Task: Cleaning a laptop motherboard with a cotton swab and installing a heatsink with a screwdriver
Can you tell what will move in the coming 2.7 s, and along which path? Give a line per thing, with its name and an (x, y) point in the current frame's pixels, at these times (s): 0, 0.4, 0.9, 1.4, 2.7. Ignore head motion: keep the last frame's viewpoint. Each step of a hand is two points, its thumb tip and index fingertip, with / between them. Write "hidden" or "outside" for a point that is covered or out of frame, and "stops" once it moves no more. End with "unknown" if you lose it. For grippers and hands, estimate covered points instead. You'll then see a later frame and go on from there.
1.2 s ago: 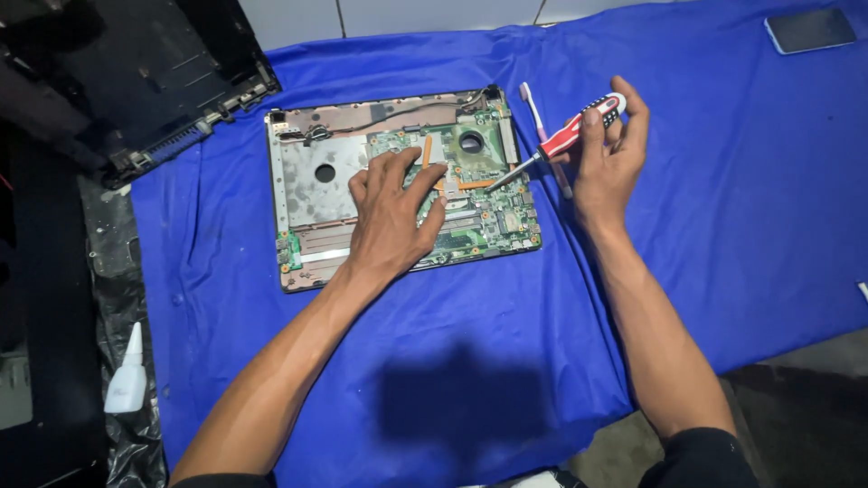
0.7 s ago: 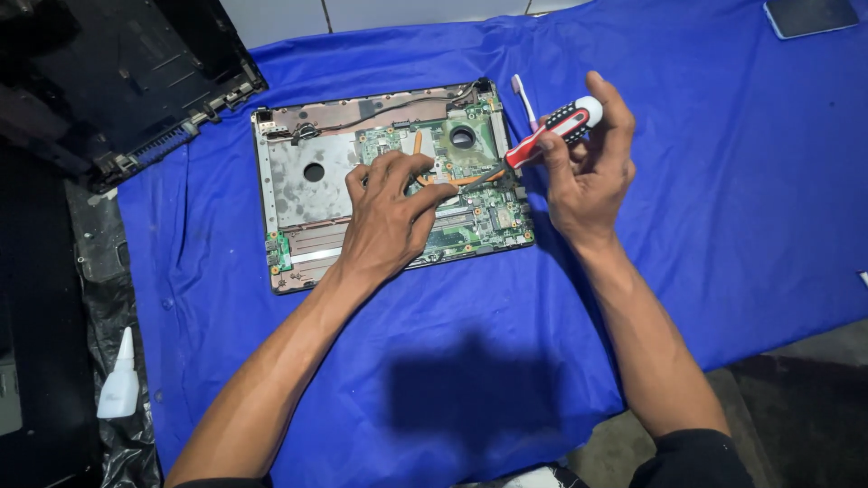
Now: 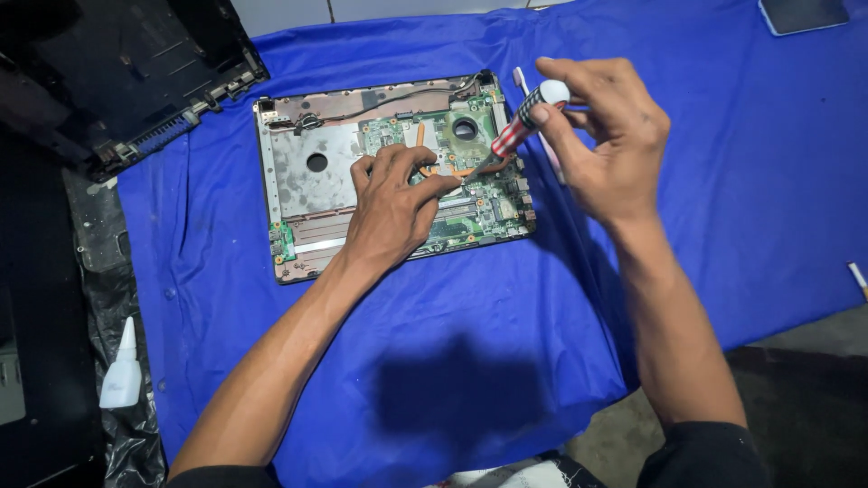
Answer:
red and white screwdriver: (511, 137) (495, 140) (480, 128) (571, 114) (543, 153)
left hand: (431, 198)/(457, 185) (428, 200)/(455, 185) (430, 194)/(446, 171) (412, 184)/(419, 139) (443, 189)/(436, 167)
right hand: (538, 101)/(544, 64) (525, 107)/(506, 64) (488, 96)/(488, 37) (623, 58)/(612, 36) (585, 109)/(573, 101)

